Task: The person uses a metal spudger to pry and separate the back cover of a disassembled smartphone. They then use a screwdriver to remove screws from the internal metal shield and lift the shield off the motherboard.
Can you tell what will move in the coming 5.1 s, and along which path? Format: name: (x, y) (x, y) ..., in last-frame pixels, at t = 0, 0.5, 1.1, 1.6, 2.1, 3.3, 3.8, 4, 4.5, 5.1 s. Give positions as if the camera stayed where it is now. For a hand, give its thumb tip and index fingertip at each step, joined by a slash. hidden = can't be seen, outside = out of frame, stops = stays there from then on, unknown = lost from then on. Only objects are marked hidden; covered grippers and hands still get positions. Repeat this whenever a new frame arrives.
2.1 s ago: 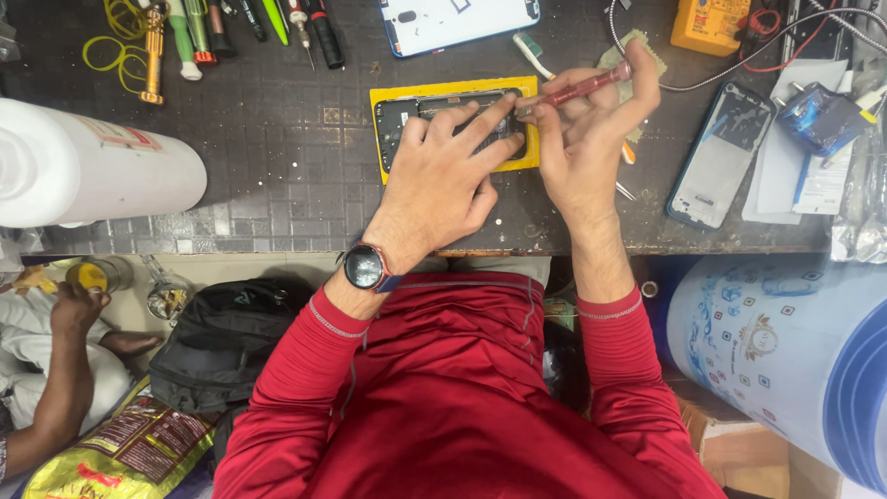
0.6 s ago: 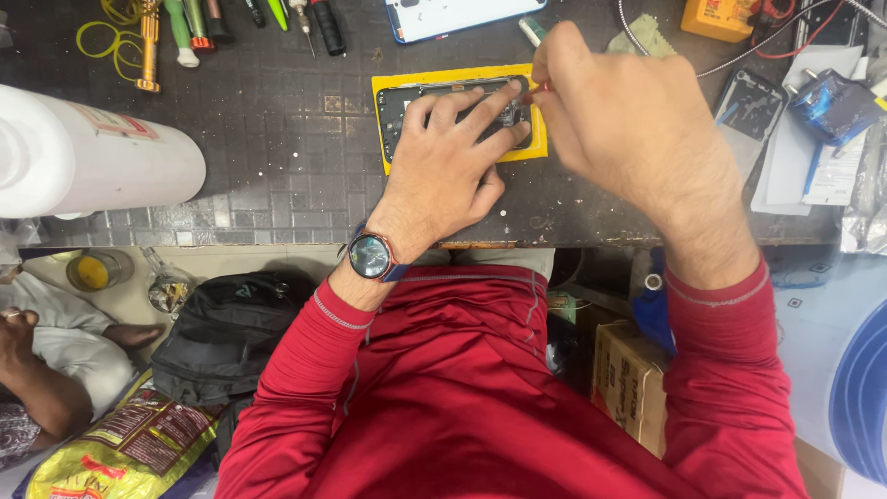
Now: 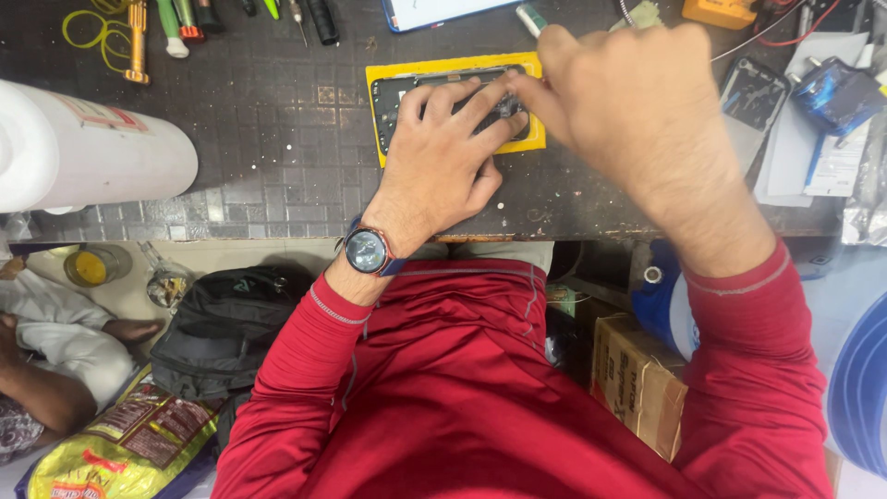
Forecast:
pink-red precision screwdriver: (535, 74) (542, 65) hidden hidden hidden hidden hidden hidden outside (593, 107)
left hand: (489, 164)/(517, 121) (488, 162)/(515, 121) (486, 163)/(513, 122) (485, 160)/(513, 121) (486, 163)/(510, 122) (491, 163)/(516, 119) (495, 161)/(517, 114) (495, 159)/(518, 112) (491, 158)/(508, 94) (491, 158)/(511, 101)
right hand: (527, 89)/(578, 69) (529, 66)/(567, 34) (532, 86)/(563, 49) (526, 72)/(571, 42) (529, 84)/(562, 62) unknown

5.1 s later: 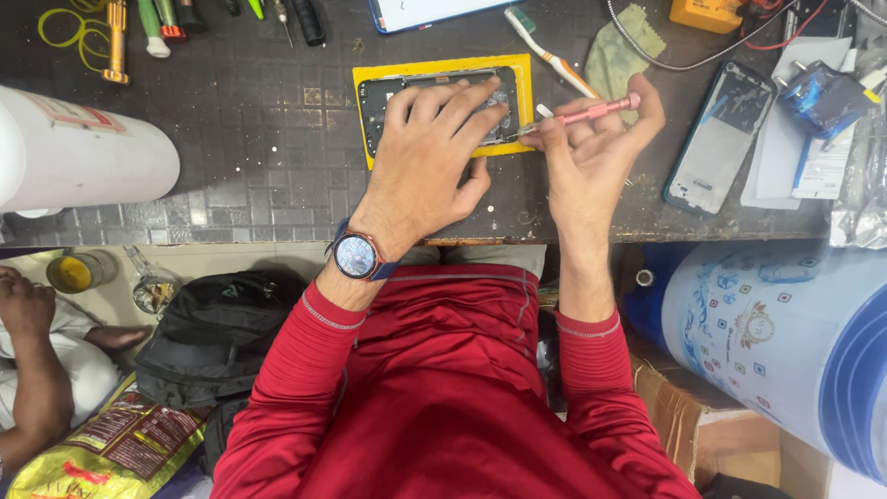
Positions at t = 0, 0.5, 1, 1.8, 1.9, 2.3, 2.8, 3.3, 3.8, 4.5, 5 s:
pink-red precision screwdriver: (579, 115) (577, 115) (579, 115) (577, 117) (577, 116) (577, 121) (566, 132) (531, 134) (515, 128) (520, 123) (523, 119)
right hand: (548, 121)/(629, 83) (546, 122)/(624, 81) (547, 122)/(628, 83) (548, 122)/(632, 84) (548, 123)/(633, 84) (543, 126)/(634, 90) (527, 141)/(611, 109) (535, 140)/(550, 111) (512, 134)/(529, 109) (520, 120)/(567, 97) (525, 122)/(550, 85)

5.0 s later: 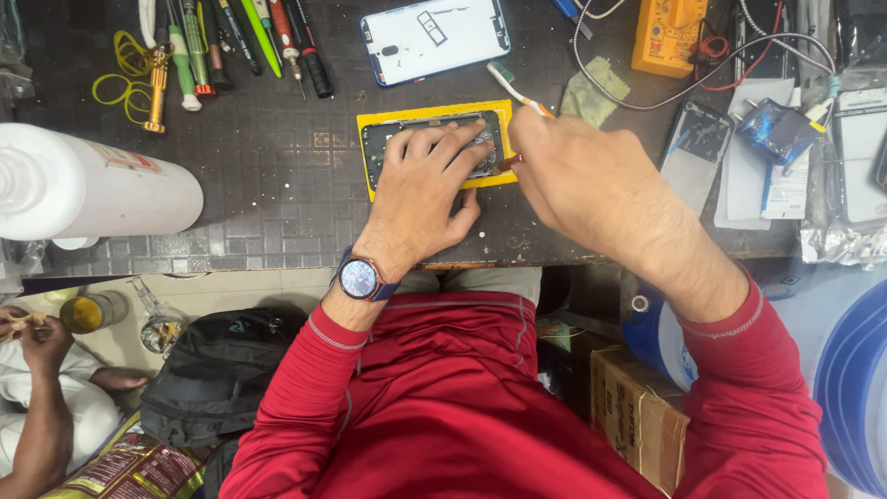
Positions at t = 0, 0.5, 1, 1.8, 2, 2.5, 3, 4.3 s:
pink-red precision screwdriver: (510, 162) (505, 167) (508, 166) (514, 165) (515, 164) (528, 140) (542, 114) (525, 27)
right hand: (511, 165)/(531, 133) (513, 173)/(538, 146) (513, 158)/(553, 143) (509, 159)/(551, 143) (519, 171)/(541, 142) (516, 177)/(525, 150) (535, 116)/(563, 64) (504, 40)/outside

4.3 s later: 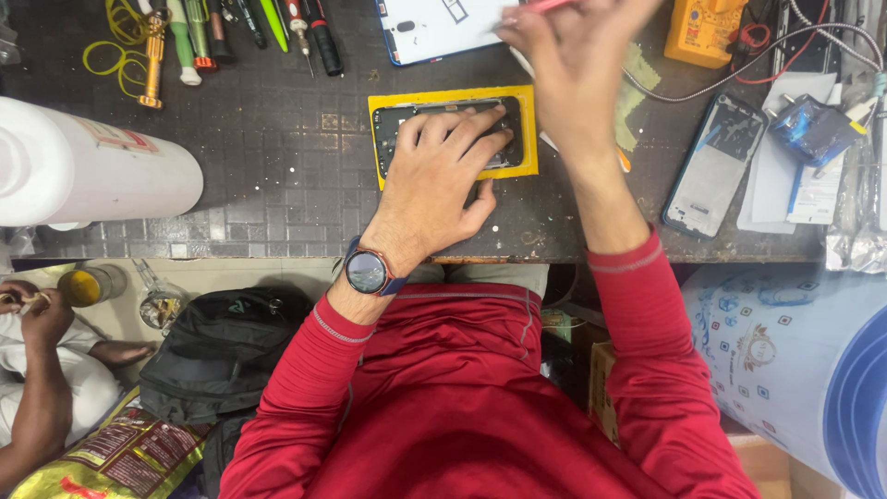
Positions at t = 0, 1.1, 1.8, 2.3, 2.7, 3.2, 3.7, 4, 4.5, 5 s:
pink-red precision screwdriver: (549, 4) (591, 117) (586, 116) (583, 118) (583, 123) (543, 120) (536, 125) (537, 124) (539, 122) (575, 99)
right hand: (526, 18)/outside (553, 116)/(638, 83) (552, 112)/(633, 80) (548, 113)/(630, 79) (542, 122)/(626, 95) (552, 132)/(553, 110) (544, 124)/(564, 101) (531, 111)/(575, 99) (536, 118)/(564, 92) (538, 115)/(580, 104)

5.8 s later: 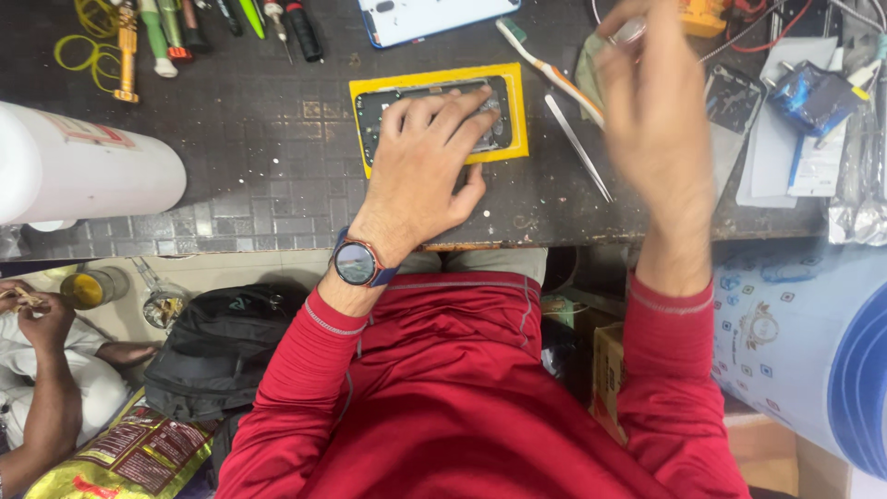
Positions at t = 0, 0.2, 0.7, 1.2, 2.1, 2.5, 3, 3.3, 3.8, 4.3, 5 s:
pink-red precision screwdriver: (626, 33) (583, 86) (693, 57) hidden hidden (602, 29) (584, 116) stops
white and orange toothbrush: (554, 75) (555, 76) (621, 70) stops
metal tweezers: (578, 148) (566, 127) (651, 162) stops
right hand: (588, 65)/(602, 43) (545, 132)/(588, 90) (676, 92)/(687, 64) outside outside (617, 26)/outside (560, 118)/(629, 84) (555, 118)/(626, 82) (547, 124)/(625, 81) (552, 123)/(635, 81) (544, 126)/(630, 78)

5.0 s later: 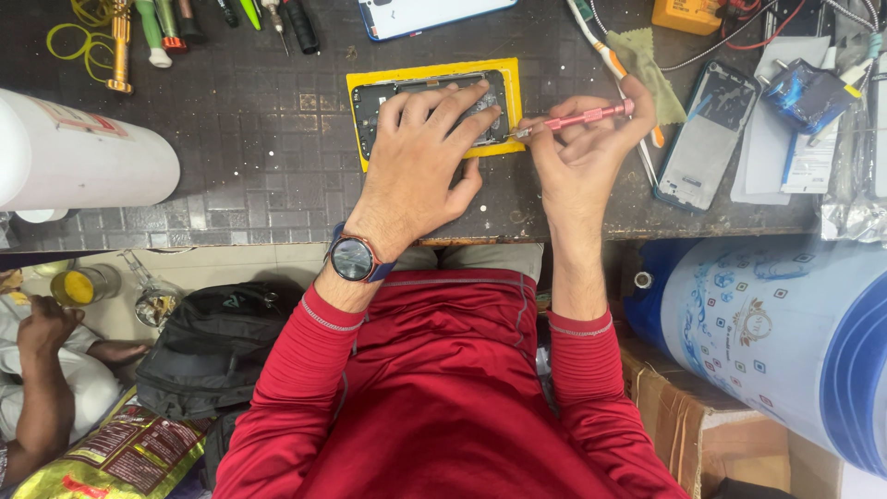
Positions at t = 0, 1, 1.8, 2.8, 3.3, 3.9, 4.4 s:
pink-red precision screwdriver: (575, 119) (574, 118) (579, 121) (535, 126) (526, 130) stops
left hand: (471, 166)/(492, 111) (470, 168)/(491, 111) (472, 165)/(503, 129) (471, 166)/(487, 107) (473, 166)/(468, 81) stops
right hand: (539, 125)/(625, 77) (539, 125)/(626, 82) (538, 130)/(638, 89) (539, 132)/(546, 114) (527, 132)/(557, 111) (526, 130)/(570, 110) (523, 133)/(553, 109)

